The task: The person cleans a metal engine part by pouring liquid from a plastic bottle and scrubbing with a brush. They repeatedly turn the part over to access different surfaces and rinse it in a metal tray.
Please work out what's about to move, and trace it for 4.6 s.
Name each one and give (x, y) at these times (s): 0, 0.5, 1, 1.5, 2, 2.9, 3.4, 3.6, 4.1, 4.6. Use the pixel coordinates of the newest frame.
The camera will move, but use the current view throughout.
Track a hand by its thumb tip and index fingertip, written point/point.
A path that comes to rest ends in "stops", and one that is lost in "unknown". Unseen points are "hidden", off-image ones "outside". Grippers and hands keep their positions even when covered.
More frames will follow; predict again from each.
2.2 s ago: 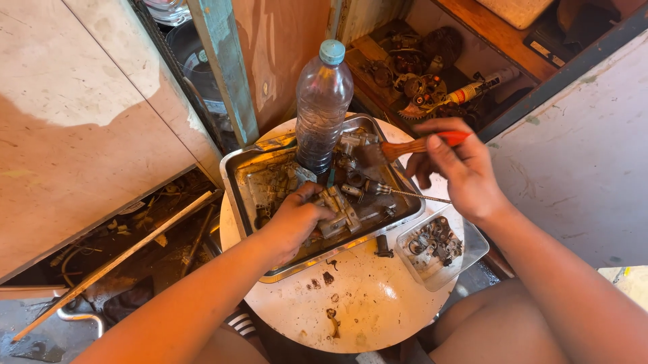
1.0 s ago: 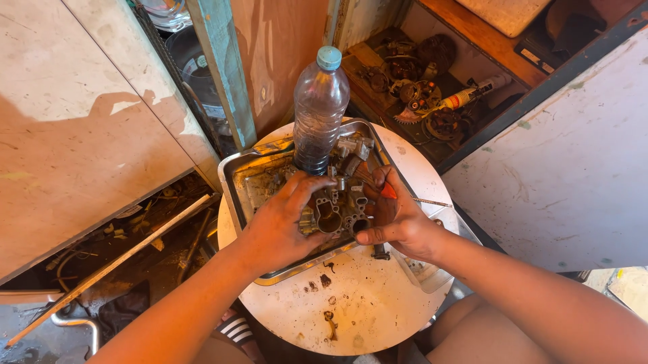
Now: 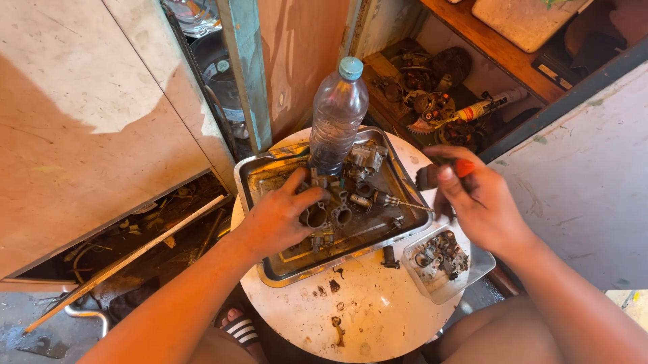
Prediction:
metal carburetor body: (326, 205) (324, 199) (326, 187) (322, 188) (328, 193) (314, 182) (315, 182) (322, 183) (324, 192) (314, 198)
red-handled paintbrush: (446, 172) (410, 223) (346, 237) (377, 219) (363, 226) (373, 204) (390, 224) (364, 244) (375, 237) (376, 221)
left hand: (319, 224)/(321, 201) (329, 226)/(325, 191) (318, 207)/(320, 190) (317, 208)/(322, 183) (321, 215)/(327, 189) (319, 202)/(314, 181) (314, 201)/(311, 181) (319, 205)/(317, 186) (325, 206)/(323, 185) (330, 216)/(314, 184)
right hand: (443, 166)/(426, 153) (427, 233)/(408, 211) (343, 252)/(337, 240) (378, 217)/(372, 212) (371, 228)/(359, 222) (389, 204)/(369, 196) (406, 239)/(389, 220) (376, 262)/(360, 246) (378, 249)/(372, 238) (385, 231)/(373, 217)

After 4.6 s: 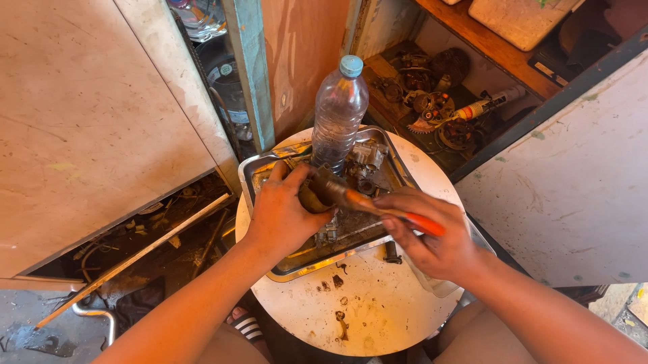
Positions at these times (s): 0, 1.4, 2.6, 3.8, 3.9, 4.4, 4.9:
metal carburetor body: (317, 190) (355, 207) (340, 210) (354, 194) stops
red-handled paintbrush: (377, 207) (425, 170) (420, 164) (397, 202) stops
left hand: (332, 207)/(317, 176) (355, 230)/(355, 192) (342, 232)/(344, 200) (374, 214)/(351, 174) (375, 210)/(352, 180) (351, 184)/(344, 168) (349, 176)/(345, 185)
right hand: (386, 217)/(374, 204) (425, 174)/(418, 172) (413, 167)/(406, 164) (361, 226)/(349, 177) (362, 226)/(351, 176) (368, 222)/(361, 172) (363, 225)/(361, 175)

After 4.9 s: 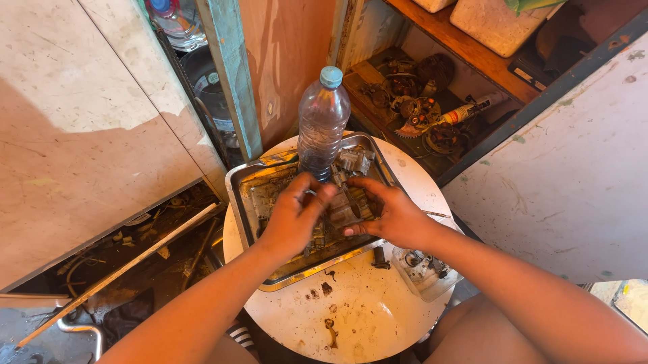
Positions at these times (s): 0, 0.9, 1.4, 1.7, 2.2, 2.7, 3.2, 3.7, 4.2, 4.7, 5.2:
metal carburetor body: (340, 205) (281, 192) (248, 190) (280, 202) (334, 230) (334, 234) (329, 226) (320, 204) (317, 201) (323, 205) (319, 212)
left hand: (332, 187)/(329, 195) (264, 183)/(275, 178) (208, 170)/(248, 175) (253, 182)/(270, 189) (331, 216)/(325, 208) (323, 217)/(328, 211) (326, 225)/(311, 191) (333, 230)/(313, 179) (328, 224)/(304, 180) (316, 223)/(319, 173) (318, 222)/(323, 175)
right hand: (348, 234)/(346, 185) (377, 192)/(375, 177) (342, 222)/(344, 212) (360, 207)/(361, 196) (378, 190)/(376, 181) (371, 220)/(368, 211) (366, 228)/(359, 235) (377, 189)/(360, 198) (390, 176)/(367, 174) (392, 177)/(371, 182) (381, 190)/(359, 203)

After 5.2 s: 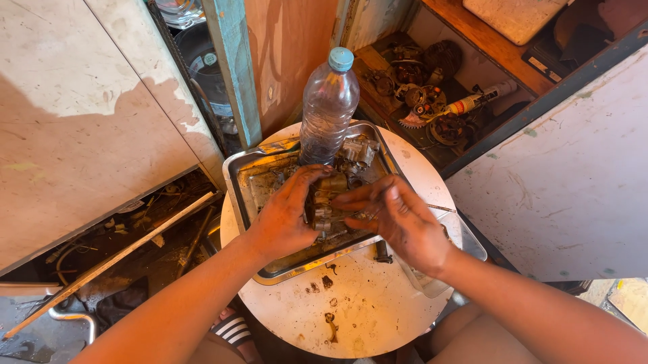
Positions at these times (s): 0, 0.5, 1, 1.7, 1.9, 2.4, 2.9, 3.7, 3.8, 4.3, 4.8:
metal carburetor body: (324, 205) (318, 204) (319, 206) (316, 193) (314, 193) (303, 189) (304, 188) (324, 190) (326, 193) (350, 218) (356, 201)
left hand: (322, 216)/(330, 166) (325, 226)/(326, 178) (310, 225)/(323, 182) (331, 181)/(323, 190) (322, 178)/(300, 188) (305, 173)/(279, 189) (313, 177)/(281, 183) (338, 182)/(317, 180) (339, 185)/(321, 185) (335, 199)/(355, 225) (343, 230)/(350, 187)
right hand: (393, 185)/(368, 198) (368, 196)/(369, 192) (360, 217)/(353, 206) (331, 232)/(333, 201) (330, 225)/(337, 218) (325, 218)/(331, 208) (330, 206)/(330, 203) (341, 209)/(350, 209) (348, 209)/(362, 183) (349, 255)/(334, 194) (350, 221)/(348, 185)

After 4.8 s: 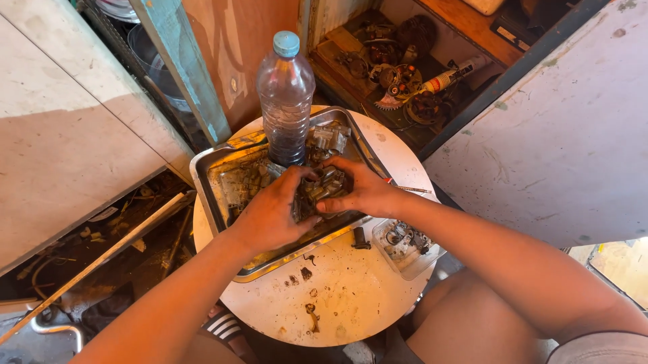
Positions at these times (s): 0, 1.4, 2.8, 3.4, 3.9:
metal carburetor body: (322, 191) (321, 220) (308, 188) (325, 212) (336, 216)
left hand: (312, 222)/(314, 178) (315, 243)/(303, 229) (300, 211)/(280, 201) (323, 230)/(312, 219) (332, 238)/(320, 220)
right hand: (317, 212)/(315, 175) (369, 197)/(363, 185) (312, 204)/(297, 182) (364, 150)/(363, 136) (340, 208)/(337, 200)

